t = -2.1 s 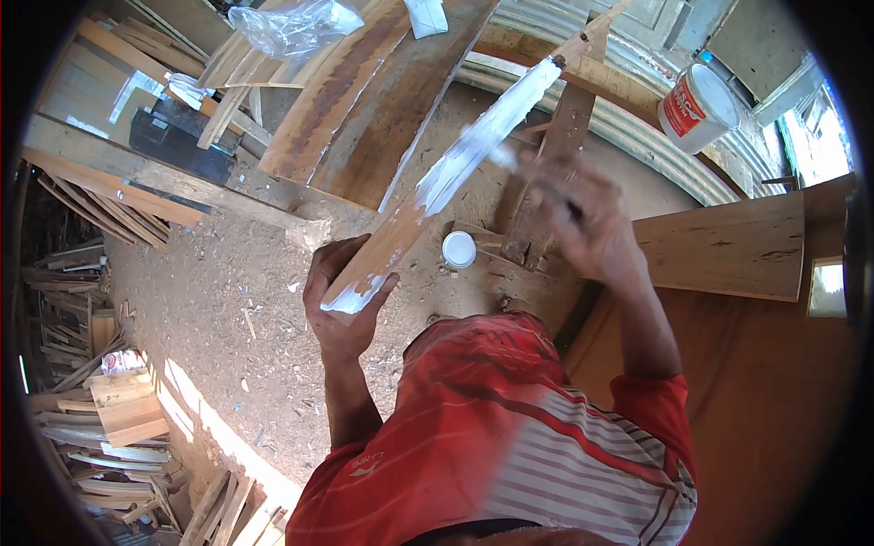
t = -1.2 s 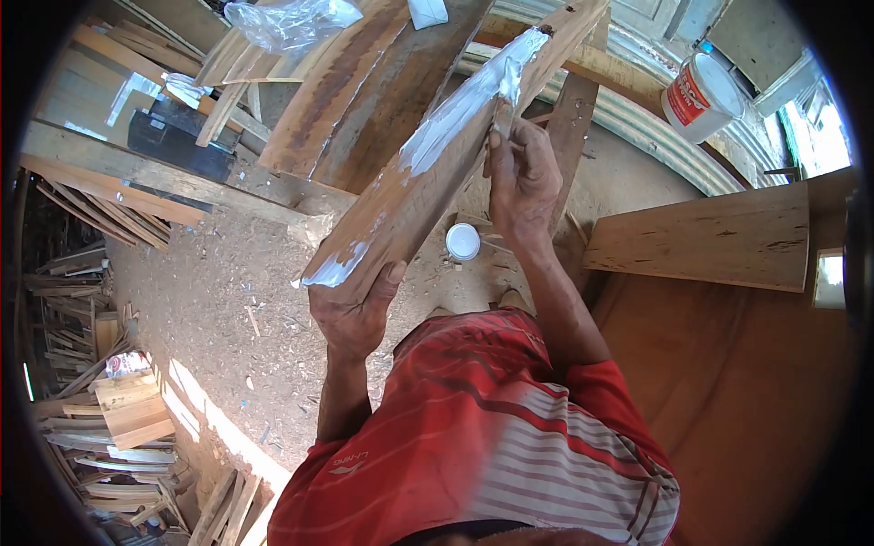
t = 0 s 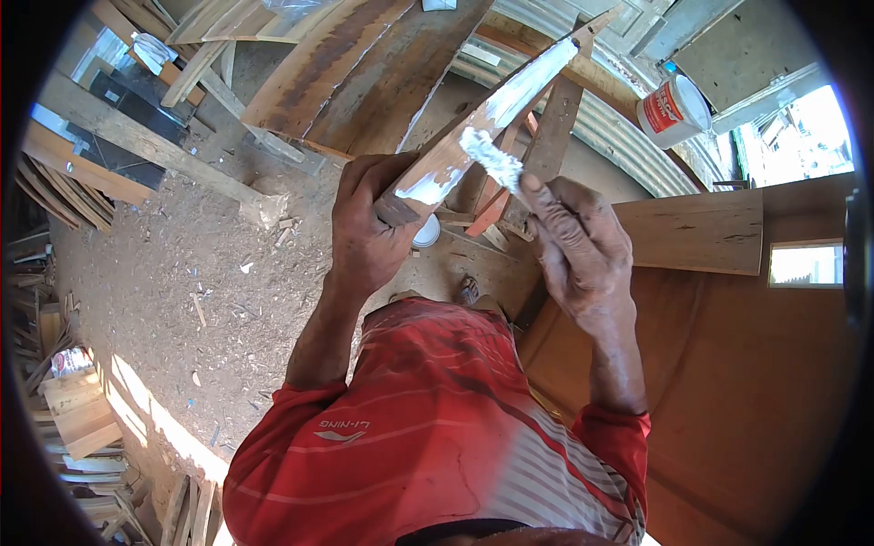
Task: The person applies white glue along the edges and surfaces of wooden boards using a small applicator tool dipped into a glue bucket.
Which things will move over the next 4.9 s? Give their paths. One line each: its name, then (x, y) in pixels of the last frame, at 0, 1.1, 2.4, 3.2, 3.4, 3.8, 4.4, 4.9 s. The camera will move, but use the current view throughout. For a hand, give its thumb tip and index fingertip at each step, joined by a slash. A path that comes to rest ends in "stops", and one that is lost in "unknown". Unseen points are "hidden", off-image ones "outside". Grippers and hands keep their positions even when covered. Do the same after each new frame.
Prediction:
long wooden board with knot holes: (501, 109) (486, 111) (494, 102) (484, 100) (482, 102) (475, 104) (459, 101) (469, 97)
small glue applicator stick: (501, 167) (451, 218) (489, 124) (512, 138) (508, 137) (438, 191) (429, 205) (489, 140)
left hand: (429, 197)/(409, 160) (430, 201)/(408, 160) (431, 198)/(408, 154) (429, 197)/(403, 157) (430, 196)/(404, 157) (429, 195)/(401, 158) stops
right hand: (544, 222)/(533, 174) (510, 253)/(492, 211) (528, 184)/(513, 144) (545, 189)/(532, 150) (542, 189)/(530, 149) (487, 244)/(466, 197) (470, 264)/(450, 219) (517, 199)/(508, 158)

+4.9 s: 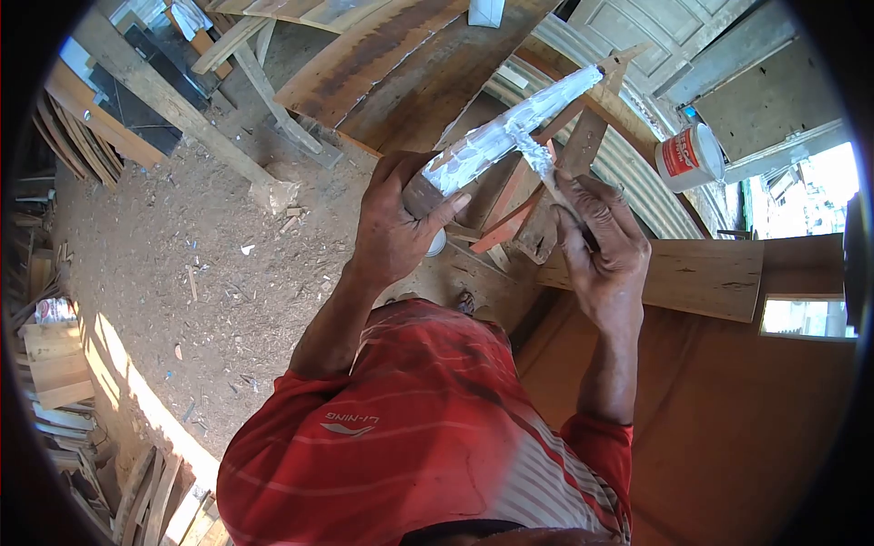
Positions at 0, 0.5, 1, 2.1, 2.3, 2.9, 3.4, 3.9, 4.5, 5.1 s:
long wooden board with knot holes: (522, 119) (535, 138) (531, 139) (527, 126) (521, 123) (530, 122) (534, 132) (533, 136) (528, 131) (548, 121)
small glue applicator stick: (539, 162) (488, 182) (538, 175) (544, 172) (461, 242) (526, 145) (548, 143) (549, 148) (542, 150) (615, 89)
left hand: (461, 200)/(443, 161) (470, 213)/(449, 168) (467, 216)/(449, 173) (458, 208)/(444, 167) (454, 204)/(441, 165) (454, 205)/(442, 165) (458, 208)/(440, 166) (462, 215)/(450, 172) (461, 214)/(443, 176) (465, 221)/(446, 186)
right hand: (555, 221)/(556, 182) (540, 243)/(517, 197) (554, 233)/(554, 194) (546, 238)/(548, 196) (512, 281)/(502, 241) (548, 204)/(542, 167) (565, 193)/(560, 159) (567, 203)/(562, 169) (569, 197)/(564, 161) (629, 117)/(626, 102)

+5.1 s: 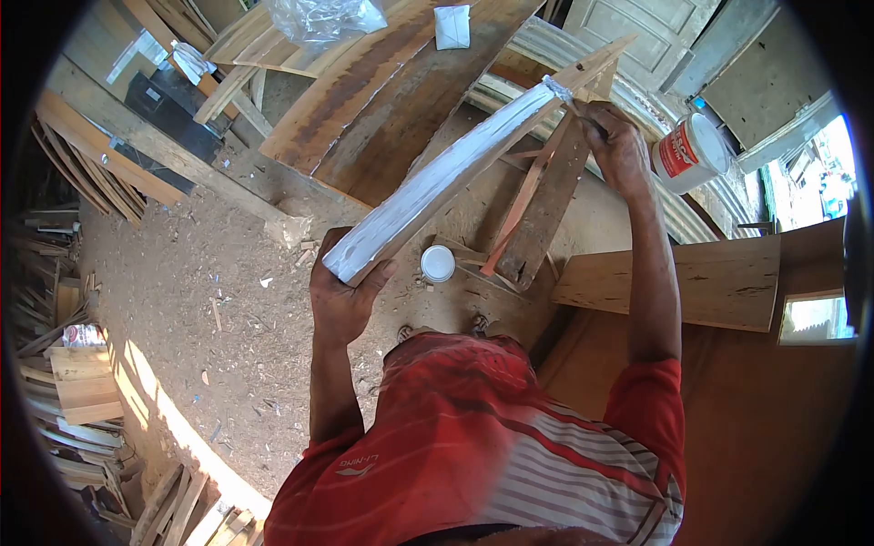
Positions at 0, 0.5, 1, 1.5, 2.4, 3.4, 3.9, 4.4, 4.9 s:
long wooden board with knot holes: (474, 150) (479, 152) (465, 141) (461, 138) (462, 98) (440, 87) (451, 91) (463, 81) (465, 105)
small glue applicator stick: (564, 94) (587, 90) (565, 74) (566, 77) (739, 117) hidden hidden (712, 148) (679, 74)
left hand: (395, 265)/(373, 235) (391, 270)/(362, 239) (371, 264)/(352, 242) (357, 258)/(330, 234) (282, 224)/(243, 219) (235, 171)/(200, 193) (240, 223)/(211, 242) (254, 169)/(230, 196) (272, 250)/(220, 253)
right hand: (585, 124)/(580, 107) (604, 114)/(598, 101) (578, 102)/(575, 86) (581, 108)/(575, 93) (741, 134)/(741, 125) (681, 153)/(678, 152) (685, 169)/(682, 168) (724, 151)/(720, 156) (691, 90)/(683, 88)

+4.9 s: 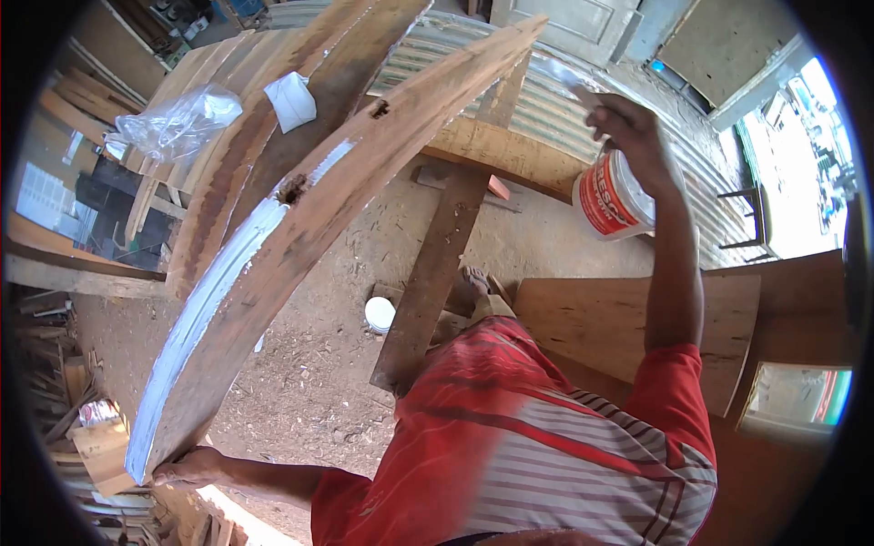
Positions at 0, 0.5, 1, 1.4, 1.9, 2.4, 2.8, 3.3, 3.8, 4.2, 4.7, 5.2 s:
long wooden board with knot holes: (287, 232) (298, 246) (299, 247) (300, 242) (307, 242) (303, 244) (306, 240) (317, 236) (318, 233) (319, 237) (321, 235) (327, 237)
small glue applicator stick: (576, 87) (479, 75) (476, 62) (474, 59) (421, 106) (461, 69) (451, 72) (467, 76) (440, 88) (458, 56) (400, 118) (461, 76)
left hand: (153, 479)/(142, 454) (160, 480)/(159, 477) (162, 481)/(157, 473) (164, 488)/(157, 472) (163, 492)/(157, 476) (166, 471)/(159, 485) (159, 498)/(160, 477) (169, 491)/(167, 479) (171, 501)/(164, 479) (172, 504)/(159, 482) (176, 506)/(160, 479) (180, 509)/(157, 473)
right hand: (600, 111)/(588, 109) (518, 93)/(501, 77) (513, 79)/(495, 63) (509, 82)/(491, 64) (476, 129)/(452, 107) (477, 96)/(472, 82) (475, 124)/(462, 86) (506, 105)/(491, 83) (492, 129)/(464, 100) (495, 86)/(474, 60) (457, 158)/(427, 123) (495, 98)/(482, 79)

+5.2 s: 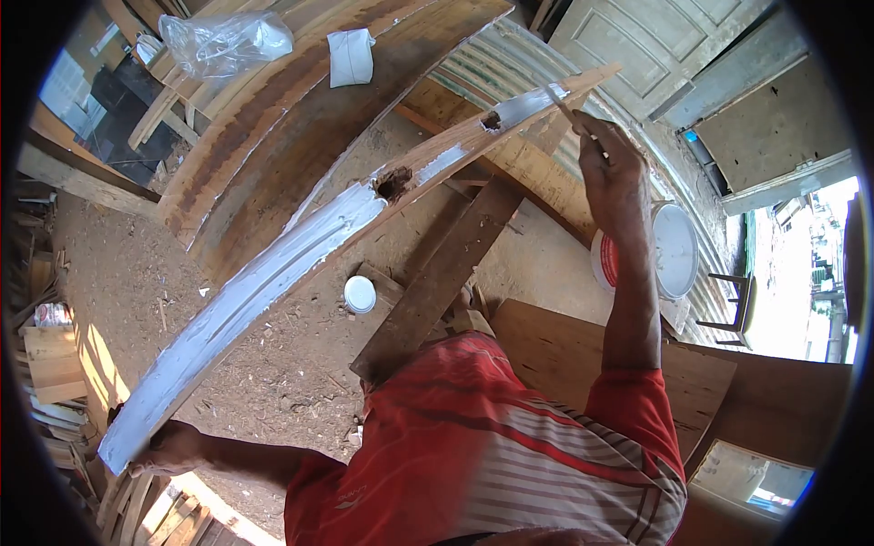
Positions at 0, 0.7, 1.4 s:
long wooden board with knot holes: (355, 212) (386, 256) (388, 229)
small glue applicator stick: (563, 106) (570, 149) (541, 179)
left hand: (134, 474)/(110, 423) (155, 468)/(121, 439) (150, 488)/(118, 436)
right hand: (587, 141)/(580, 117) (602, 148)/(598, 148) (558, 233)/(556, 197)

